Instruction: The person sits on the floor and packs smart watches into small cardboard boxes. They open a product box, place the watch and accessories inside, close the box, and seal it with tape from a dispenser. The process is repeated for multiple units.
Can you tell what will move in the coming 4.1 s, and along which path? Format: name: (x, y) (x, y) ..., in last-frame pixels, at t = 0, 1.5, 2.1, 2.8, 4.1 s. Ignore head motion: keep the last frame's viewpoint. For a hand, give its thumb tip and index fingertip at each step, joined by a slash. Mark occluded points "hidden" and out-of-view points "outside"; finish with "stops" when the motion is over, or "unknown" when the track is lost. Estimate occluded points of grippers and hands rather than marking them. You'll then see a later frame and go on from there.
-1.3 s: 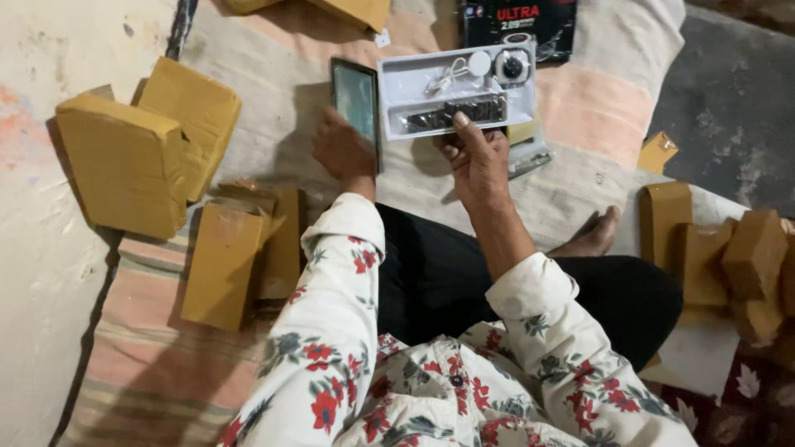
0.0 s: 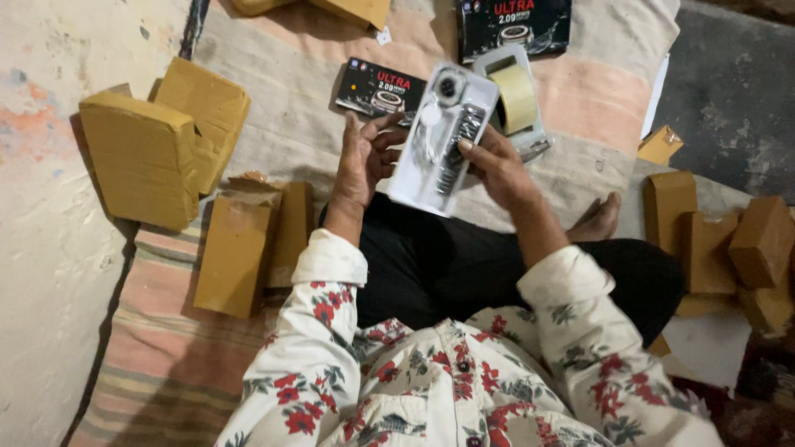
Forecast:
white tray with smart watch and accessories: (443, 139) (445, 133) (458, 117) (457, 129) (441, 150)
left hand: (349, 115)/(401, 113) (407, 133)/(423, 130) (426, 157)/(428, 129) (418, 150)/(423, 135) (379, 125)/(401, 120)
right hand: (463, 142)/(454, 125) (446, 137)/(495, 86) (469, 139)/(467, 135) (432, 161)/(464, 98) (435, 176)/(478, 123)

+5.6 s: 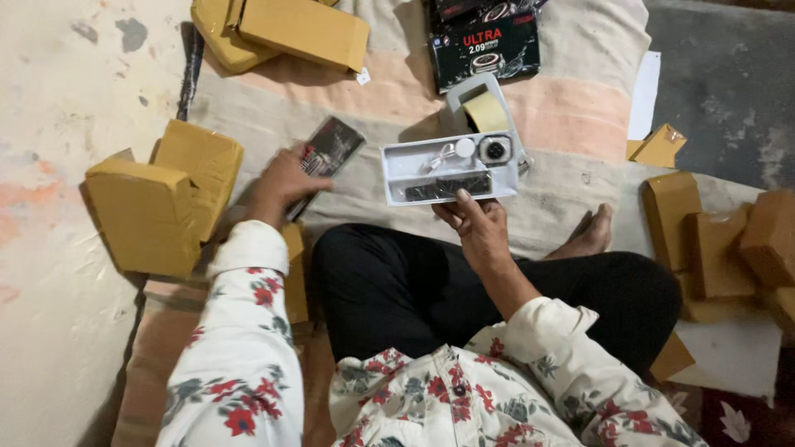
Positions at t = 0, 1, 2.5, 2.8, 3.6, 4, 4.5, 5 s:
black ULTRA watch box lid: (322, 159) (431, 160) (400, 164) (389, 155) stops
small brown cardboard box: (304, 30) (304, 30) (304, 30) (304, 30) (282, 118) (361, 287) (371, 303) (384, 309)
left hand: (331, 187)/(306, 142) (414, 226)/(421, 134) (397, 154)/(358, 142) (325, 54)/(318, 77) (300, 145)/(318, 136) (334, 248)/(317, 228) (330, 247)/(307, 232) (359, 278)/(348, 257)
right hand: (464, 195)/(457, 190) (442, 189)/(428, 174) (432, 198)/(448, 182) (416, 233)/(423, 230) (405, 223)/(410, 211) (438, 172)/(386, 188) (390, 244)/(392, 217) (409, 214)/(404, 230)

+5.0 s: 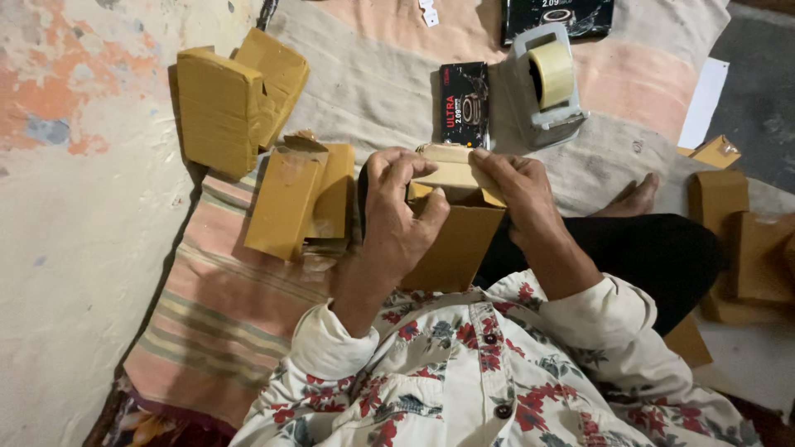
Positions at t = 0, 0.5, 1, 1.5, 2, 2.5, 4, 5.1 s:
black ULTRA watch box lid: (463, 106) (463, 106) (463, 106) (465, 121) (522, 46) (505, 103) hidden hidden
small brown cardboard box: (450, 226) (456, 226) (445, 220) (442, 201) (432, 215) (429, 240) (439, 234) (446, 235)
left hand: (431, 192)/(427, 168) (445, 180)/(440, 160) (396, 173)/(416, 170) (396, 176)/(415, 169) (406, 166)/(423, 164) (404, 173)/(420, 178) (431, 176)/(410, 165) (442, 177)/(448, 177)
right hand: (482, 152)/(471, 169) (491, 146)/(479, 174) (512, 167)/(490, 157) (468, 132)/(487, 132) (522, 86)/(516, 82) (511, 154)/(509, 121) (491, 182)/(494, 174) (496, 188)/(482, 188)

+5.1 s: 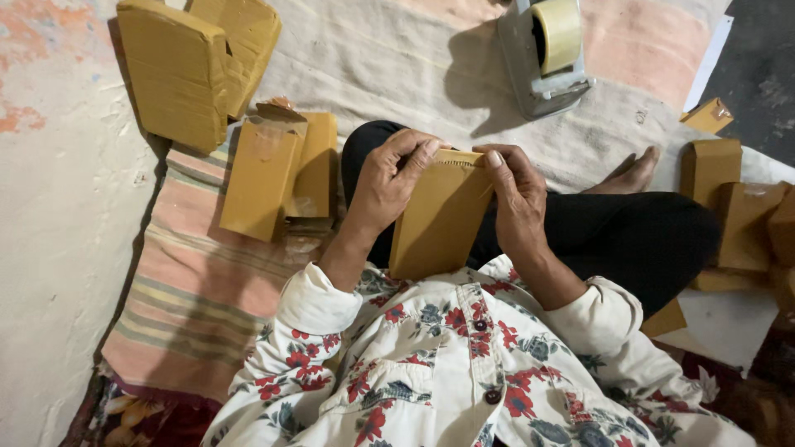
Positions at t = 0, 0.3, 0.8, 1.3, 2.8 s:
small brown cardboard box: (441, 214) (440, 222) (445, 219) (474, 195) (477, 163)
left hand: (436, 148)/(443, 147) (442, 198)/(442, 164) (459, 181)/(455, 154) (506, 144)/(506, 126) (502, 117)/(509, 82)
right hand: (494, 159)/(478, 158) (486, 182)/(474, 164) (489, 174)/(482, 161) (588, 73)/(595, 78) (566, 144)/(573, 155)

